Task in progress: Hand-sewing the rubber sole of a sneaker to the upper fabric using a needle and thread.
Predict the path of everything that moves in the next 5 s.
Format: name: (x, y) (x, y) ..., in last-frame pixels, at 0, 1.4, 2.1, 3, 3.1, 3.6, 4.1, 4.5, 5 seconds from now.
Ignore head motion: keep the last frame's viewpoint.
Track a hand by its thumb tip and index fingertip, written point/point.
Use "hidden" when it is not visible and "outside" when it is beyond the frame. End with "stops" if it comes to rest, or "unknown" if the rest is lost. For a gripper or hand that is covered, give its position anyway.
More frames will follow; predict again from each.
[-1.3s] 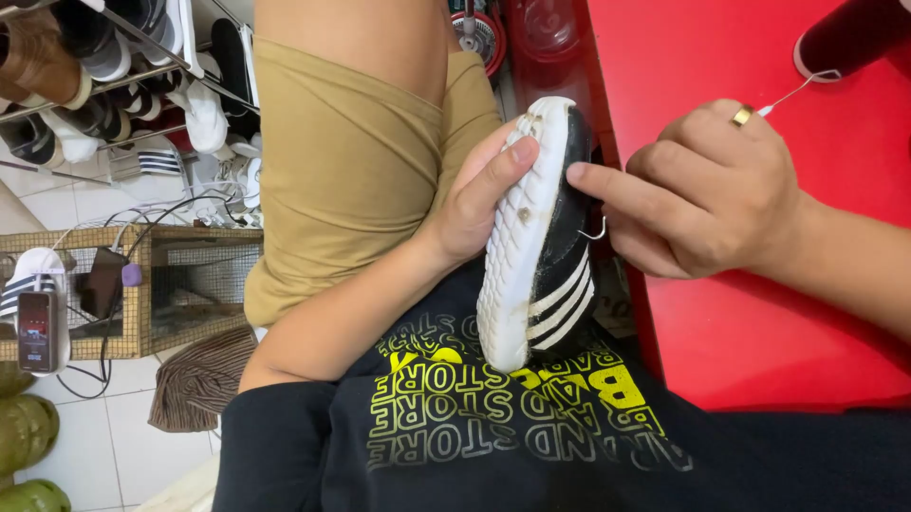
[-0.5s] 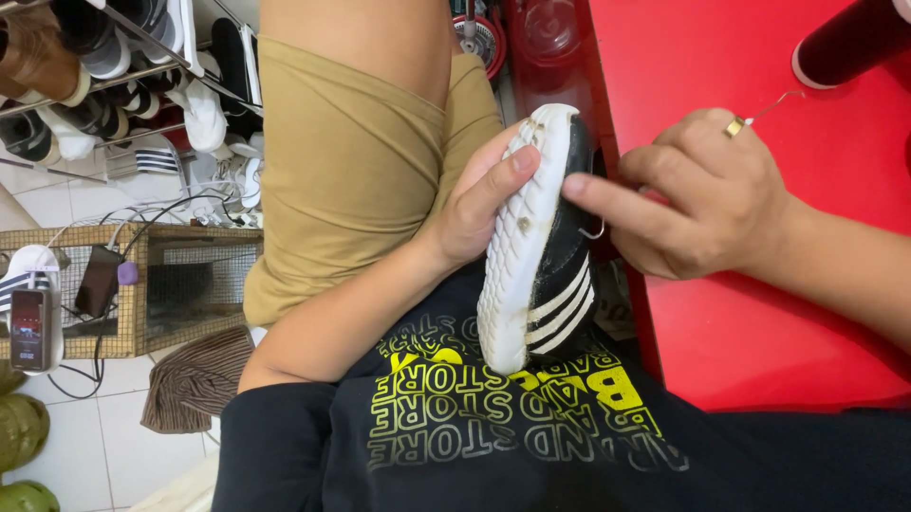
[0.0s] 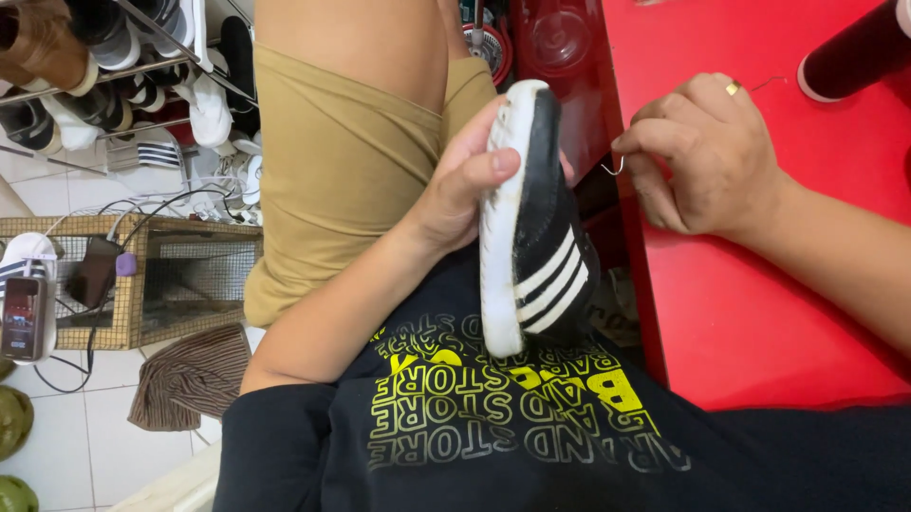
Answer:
black sneaker with white sole and stripes: (531, 225) (475, 225) (485, 253) (548, 291) stops
thin metal hooked needle tool: (619, 168) (651, 152) (687, 118) (635, 259) (634, 259) (629, 256) (630, 248) (633, 246) (631, 236)
left hand: (518, 160)/(547, 123) (507, 209)/(523, 140) (556, 120)/(564, 178) (609, 172)/(602, 231) (605, 170)/(600, 226) (609, 171)/(607, 222) (608, 174)/(611, 224) (610, 174)/(611, 227) (608, 175)/(603, 224)
right hand: (640, 142)/(628, 138) (677, 154)/(663, 149) (701, 128)/(705, 83) (749, 237)/(670, 227) (743, 235)/(671, 227) (734, 237)/(664, 229) (712, 215)/(658, 212) (730, 217)/(660, 214) (726, 199)/(662, 212)

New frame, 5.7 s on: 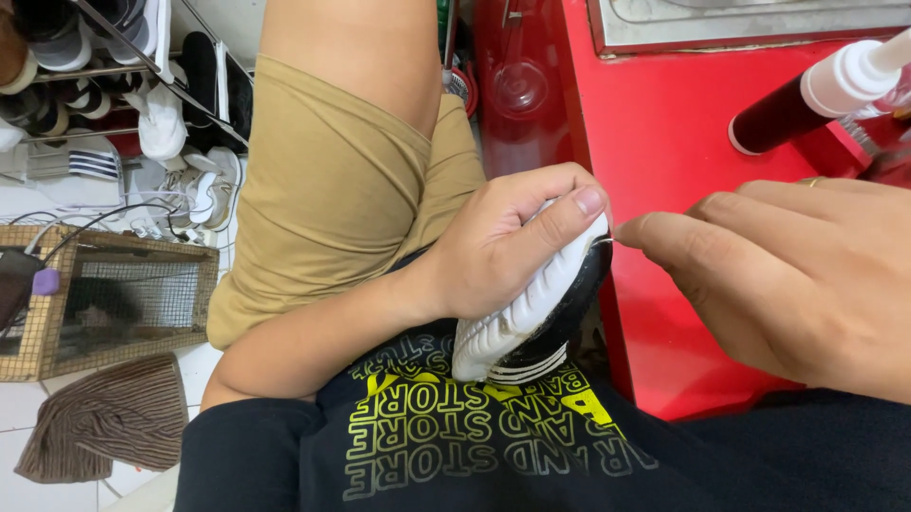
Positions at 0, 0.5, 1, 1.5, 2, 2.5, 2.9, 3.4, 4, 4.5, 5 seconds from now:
thin metal hooked needle tool: (609, 240) (621, 243) (624, 248) (623, 237) (623, 233) (624, 235) (617, 270) (607, 266) (638, 267) (623, 274) (654, 268)
left hand: (595, 198)/(595, 238) (593, 199)/(594, 237) (599, 198)/(596, 241) (595, 196)/(594, 236) (595, 193)/(588, 238) (596, 195)/(594, 237) (598, 196)/(593, 241) (597, 197)/(590, 238) (594, 187)/(588, 231) (588, 184)/(588, 217) (582, 178)/(577, 216)
right hand: (669, 229)/(632, 218) (655, 234)/(618, 224) (658, 249)/(620, 230) (663, 234)/(626, 215) (659, 230)/(627, 209) (668, 230)/(631, 208) (609, 302)/(607, 234) (612, 291)/(602, 235) (645, 263)/(630, 219) (623, 239)/(613, 222) (628, 232)/(678, 230)

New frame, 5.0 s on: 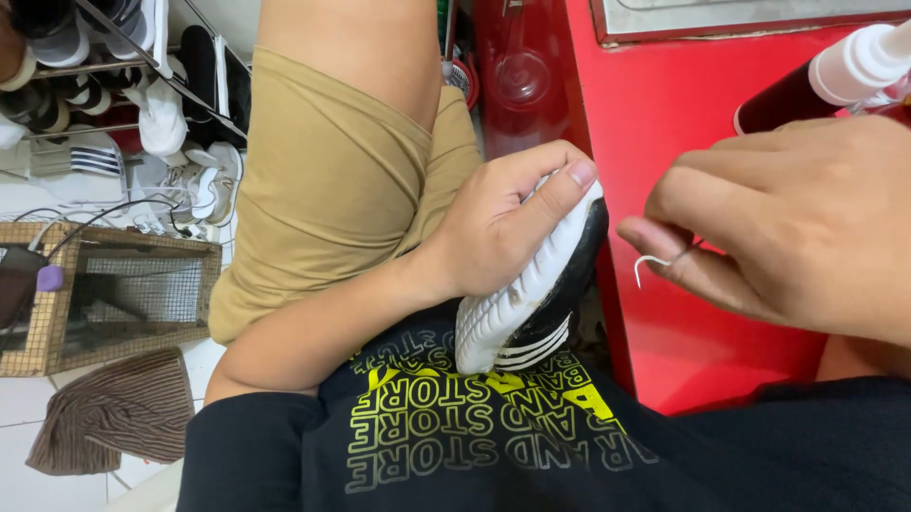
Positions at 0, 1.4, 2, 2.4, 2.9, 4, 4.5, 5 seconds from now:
thin metal hooked needle tool: (659, 260) (617, 221) (618, 217) (612, 246) (616, 229) (613, 237) (615, 237) (619, 227)
right hand: (633, 223)/(684, 221) (653, 177)/(649, 179) (653, 175)/(649, 173) (632, 215)/(638, 205) (641, 189)/(642, 191) (641, 198)/(641, 200) (651, 190)/(648, 201) (652, 181)/(650, 190)

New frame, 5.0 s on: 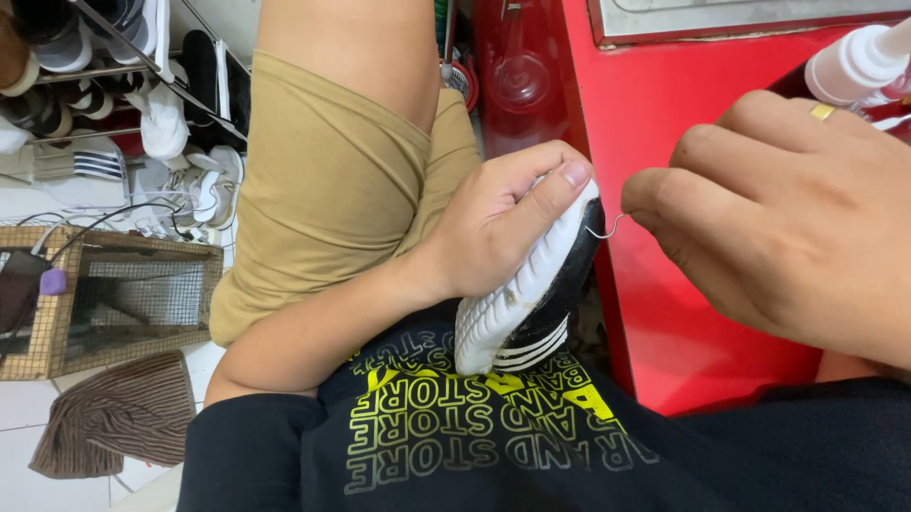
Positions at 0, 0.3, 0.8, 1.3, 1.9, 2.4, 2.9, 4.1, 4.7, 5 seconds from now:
black sneaker with white sole and stripes: (535, 279) (536, 278) (536, 281) (536, 281) (526, 264) (521, 252) stops
thin metal hooked needle tool: (615, 226) (608, 242) (604, 248) (624, 205) (592, 241) (591, 241) (559, 241) (554, 236) (555, 239) (555, 249)
left hand: (580, 167)/(583, 208) (581, 169)/(581, 208) (578, 172)/(584, 206) (579, 173)/(586, 207) (567, 148)/(556, 194) (530, 279)/(564, 171) (526, 288)/(566, 175) (531, 287)/(569, 178) stops
right hand: (646, 180)/(645, 189) (633, 205)/(644, 201) (630, 211)/(633, 205) (648, 168)/(654, 169) (640, 199)/(619, 201) (644, 197)/(619, 209) (612, 228)/(580, 220) (638, 210)/(582, 214) (654, 209)/(585, 217) (641, 226)/(579, 227)

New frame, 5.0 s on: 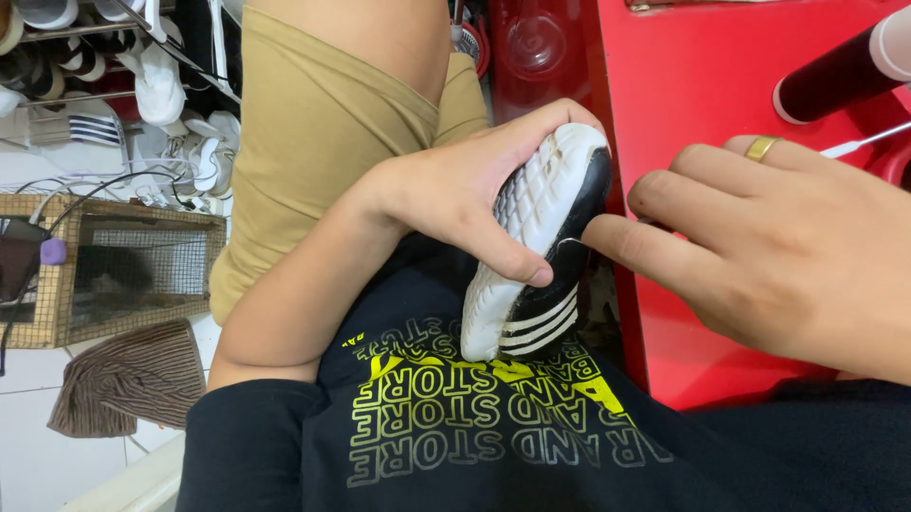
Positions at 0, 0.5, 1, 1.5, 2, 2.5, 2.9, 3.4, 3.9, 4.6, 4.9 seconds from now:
thin metal hooked needle tool: (574, 239) (574, 225) (574, 221) (575, 225) (574, 226) (575, 226) (574, 224) (578, 237) (579, 234) (578, 222) (583, 223)
right hand: (670, 216)/(602, 216) (677, 193)/(609, 195) (680, 198)/(608, 200) (673, 191)/(610, 192) (667, 193)/(609, 198) (671, 190)/(610, 201) (674, 196)/(612, 200) (663, 188)/(610, 200) (669, 190)/(615, 198) (678, 203)/(608, 196) (680, 203)/(611, 195)

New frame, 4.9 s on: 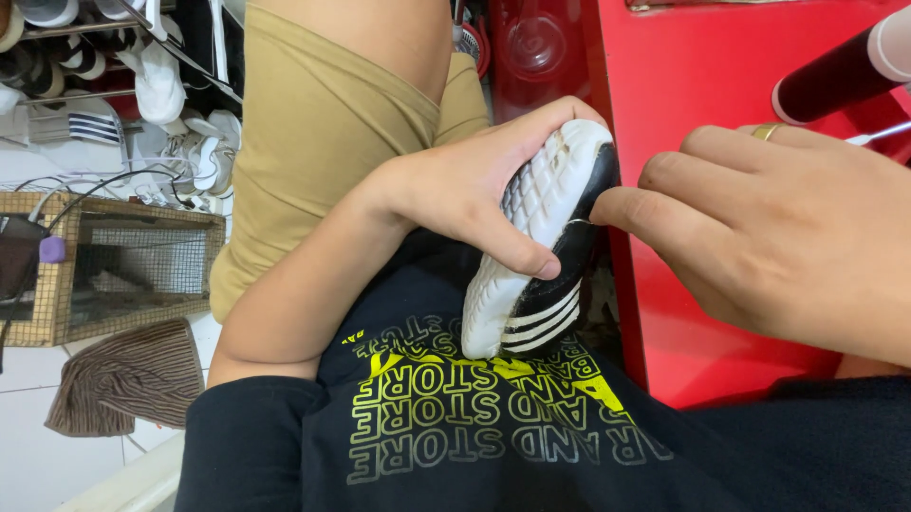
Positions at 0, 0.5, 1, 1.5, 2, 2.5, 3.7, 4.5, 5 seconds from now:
left hand: (558, 271)/(599, 158) (556, 272)/(597, 158) (555, 272)/(596, 160) (554, 276)/(596, 160) (551, 286)/(596, 157) stops
right hand: (681, 201)/(611, 192) (676, 204)/(611, 194) (670, 198)/(608, 194) (664, 202)/(603, 198) (668, 206)/(610, 194) (670, 207)/(610, 197) (649, 212)/(604, 199) (646, 216)/(604, 208) (643, 225)/(601, 208)

